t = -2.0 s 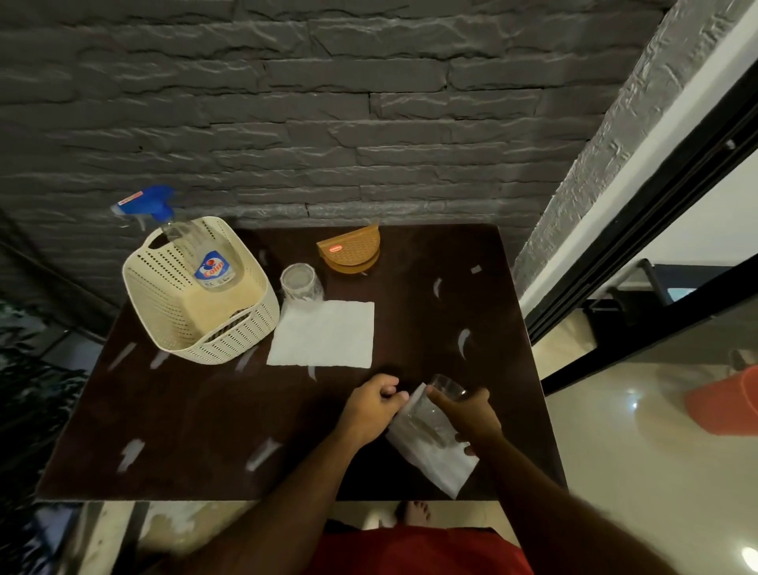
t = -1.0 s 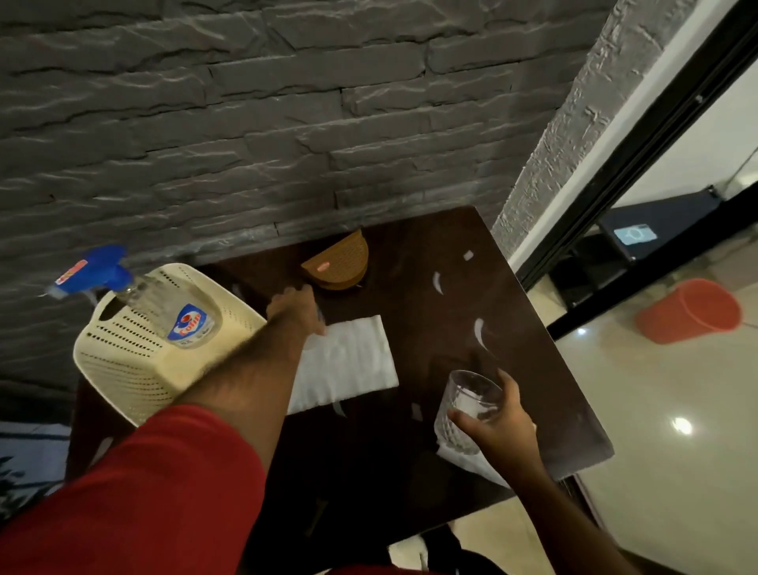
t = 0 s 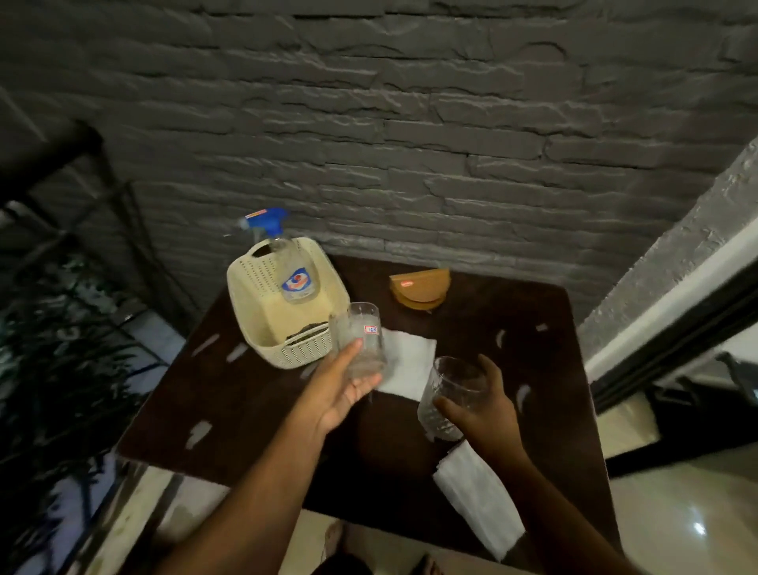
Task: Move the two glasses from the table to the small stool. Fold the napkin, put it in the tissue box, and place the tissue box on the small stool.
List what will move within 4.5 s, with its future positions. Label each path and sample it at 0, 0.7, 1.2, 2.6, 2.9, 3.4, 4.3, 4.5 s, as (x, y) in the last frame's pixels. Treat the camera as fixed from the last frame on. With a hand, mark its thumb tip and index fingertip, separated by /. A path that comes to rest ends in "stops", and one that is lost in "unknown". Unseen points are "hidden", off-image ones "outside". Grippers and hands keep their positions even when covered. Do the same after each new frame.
clear drinking glass: (450, 398) (176, 537) outside outside outside outside hidden hidden
clear drinking glass: (360, 340) outside outside outside outside outside hidden hidden
left hand: (364, 344)/(365, 341) outside outside outside outside outside (364, 463)/(359, 441) (378, 428)/(376, 409)
right hand: (433, 402)/(479, 357) outside/(184, 476) outside outside outside outside (448, 467)/(454, 465) (467, 460)/(473, 455)

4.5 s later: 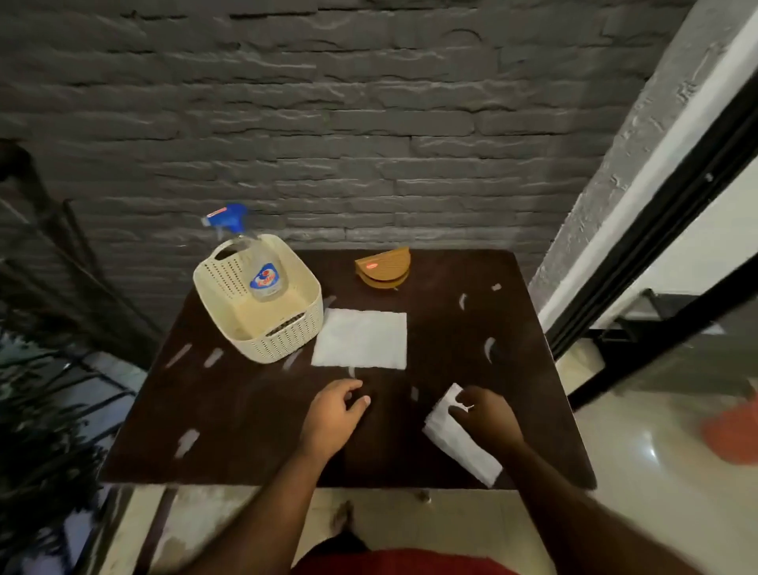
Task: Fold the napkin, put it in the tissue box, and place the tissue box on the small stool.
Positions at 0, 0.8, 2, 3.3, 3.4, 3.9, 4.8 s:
folded white paper napkin: (459, 441) (449, 406) (467, 369) (427, 360) (409, 359) (443, 357) (433, 355)
white paper napkin: (361, 339) (361, 339) (360, 343) (379, 343) (438, 355) (395, 343) (393, 370)
left hand: (366, 395)/(362, 380) (363, 358)/(358, 337) (407, 364)/(399, 352) (420, 354)/(411, 346) (410, 356)/(401, 349) (411, 356)/(414, 348) (378, 366)/(368, 374)
right hand: (450, 406)/(454, 402) (463, 411)/(465, 412) (477, 376)/(477, 378) (445, 361)/(454, 358) (440, 361)/(454, 354) (451, 360)/(446, 359) (443, 354)/(443, 354)

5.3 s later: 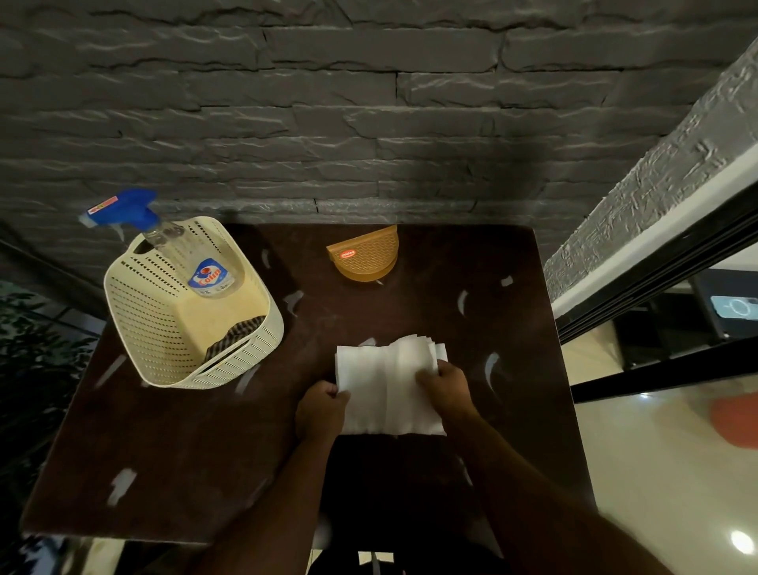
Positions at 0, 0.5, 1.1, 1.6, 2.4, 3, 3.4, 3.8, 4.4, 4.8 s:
folded white paper napkin: (412, 387) (418, 387) (410, 385) (426, 364) hidden hidden hidden hidden hidden hidden
white paper napkin: (370, 389) (370, 388) (375, 387) (398, 372) (430, 366) (429, 385) (419, 386) stops
left hand: (346, 392)/(338, 392) (346, 391)/(337, 390) (360, 382)/(352, 381) (396, 375)/(392, 376) (444, 377)/(445, 376) (418, 379)/(424, 347) (409, 395)/(416, 349) (424, 412)/(419, 354) (374, 281)/(379, 261) (362, 277)/(366, 248)
right hand: (422, 375)/(418, 376) (441, 378)/(442, 367) (422, 377)/(426, 358) (399, 416)/(399, 380) (448, 373)/(438, 391) (447, 378)/(447, 357) (426, 395)/(430, 354) (419, 406)/(431, 359) (420, 384)/(429, 357) (417, 377)/(426, 351)

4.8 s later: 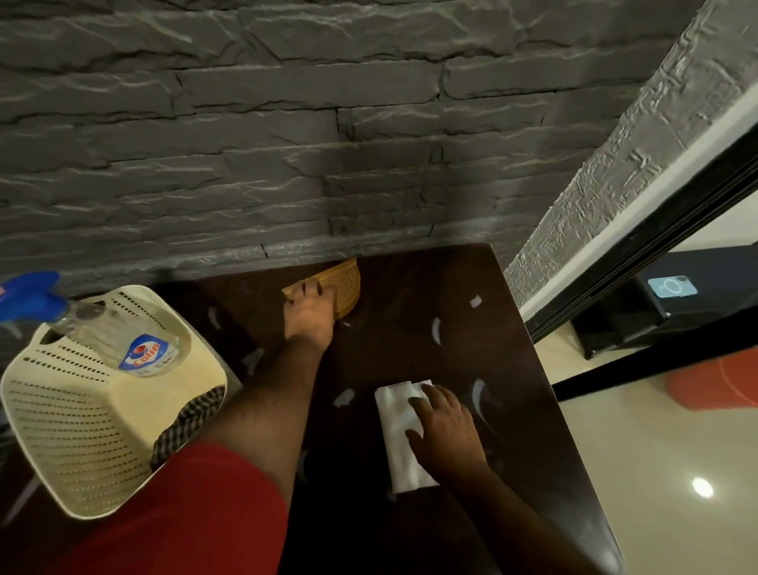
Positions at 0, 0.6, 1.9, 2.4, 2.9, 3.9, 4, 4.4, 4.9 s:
white paper napkin: (403, 435) (403, 435) (391, 382) (316, 366) (327, 381) stops
orange-brown tissue holder: (332, 289) (345, 358) (318, 403) (331, 405) (327, 404) (332, 400) stops
left hand: (327, 322)/(327, 291) (319, 347)/(329, 344) (382, 412)/(354, 355) (302, 363)/(303, 341) (304, 381)/(308, 374) (311, 385)/(306, 365) (305, 389)/(304, 374) (286, 390)/(292, 381) (293, 393)/(288, 356)
right hand: (406, 427)/(410, 395) (398, 397)/(393, 368) (403, 395)/(403, 374) (339, 349)/(329, 343) (351, 380)/(347, 368) (344, 374)/(342, 351) (352, 378)/(350, 356) (362, 370)/(356, 366) (369, 363)/(362, 338)

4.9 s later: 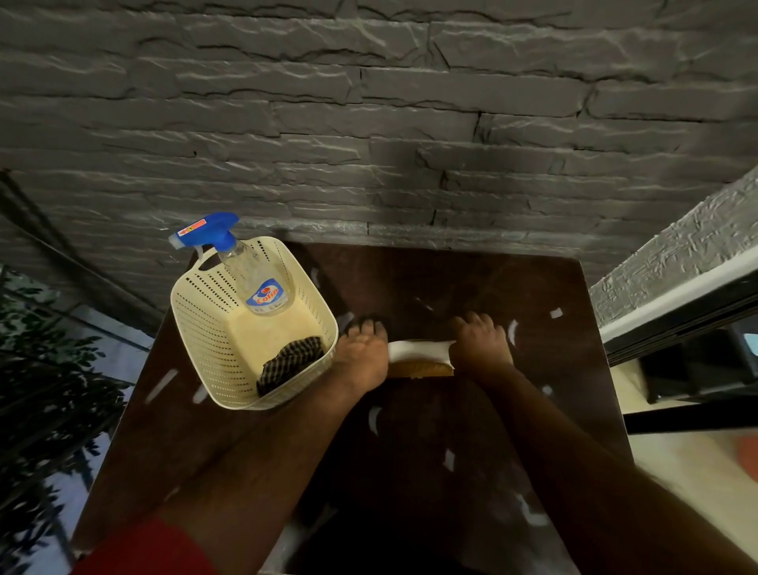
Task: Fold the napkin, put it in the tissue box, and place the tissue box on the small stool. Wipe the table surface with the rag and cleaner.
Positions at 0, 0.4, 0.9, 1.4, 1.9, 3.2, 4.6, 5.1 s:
white paper napkin: (419, 351) (416, 352) (417, 391) outside outside outside hidden hidden
orange-brown tissue holder: (419, 369) (416, 370) (417, 403) (298, 571) outside hidden hidden hidden
cream plastic basket: (253, 326) (253, 326) (253, 326) (253, 326) (253, 326) (253, 326) (253, 326) (270, 322)
left hand: (383, 354)/(382, 322) (395, 364)/(397, 337) (385, 400)/(383, 380) outside/(243, 561) outside outside (247, 419)/(215, 398) (228, 363)/(191, 354)
right hand: (454, 344)/(450, 322) (434, 364)/(429, 335) (437, 386)/(422, 359) (312, 533)/(284, 504) outside outside (338, 412)/(342, 385) (320, 337)/(331, 305)

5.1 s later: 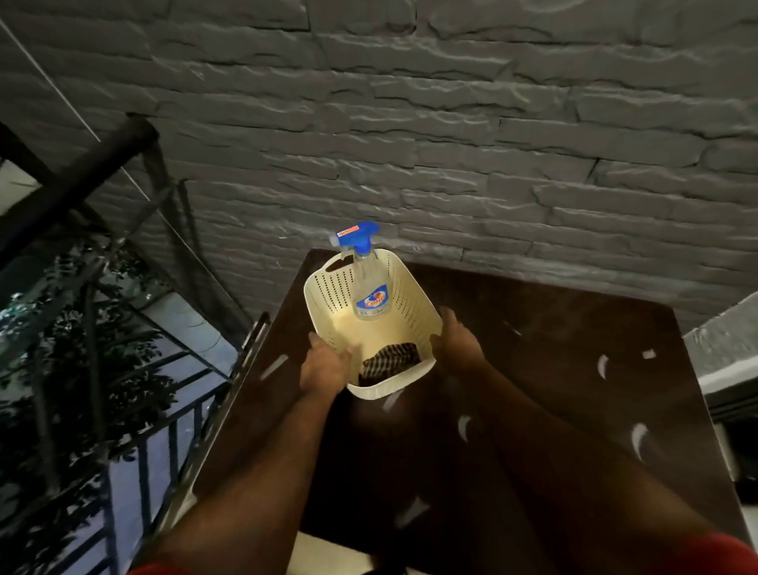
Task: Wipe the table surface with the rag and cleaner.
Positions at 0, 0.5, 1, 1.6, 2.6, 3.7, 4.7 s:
cream plastic basket: (372, 325) (396, 326) (590, 377) (635, 431) (661, 439) (654, 437) (654, 437)
spray bottle with blue nozzle: (368, 281) (368, 281) (368, 281) (368, 281) (368, 281) (681, 387) (639, 318)
dark checkered rag: (388, 360) (388, 360) (388, 360) (388, 360) (603, 480) (584, 372) (487, 326)
left hand: (348, 350)/(315, 339) (361, 344)/(352, 331) (561, 380)/(553, 364) (619, 452)/(603, 415) (686, 450)/(670, 418) (687, 395)/(667, 393) (538, 339)/(525, 337)
right hand: (433, 338)/(441, 313) (475, 356)/(469, 328) (711, 453)/(709, 431) outside (651, 489)/(650, 473) outside (743, 293)/(735, 266)

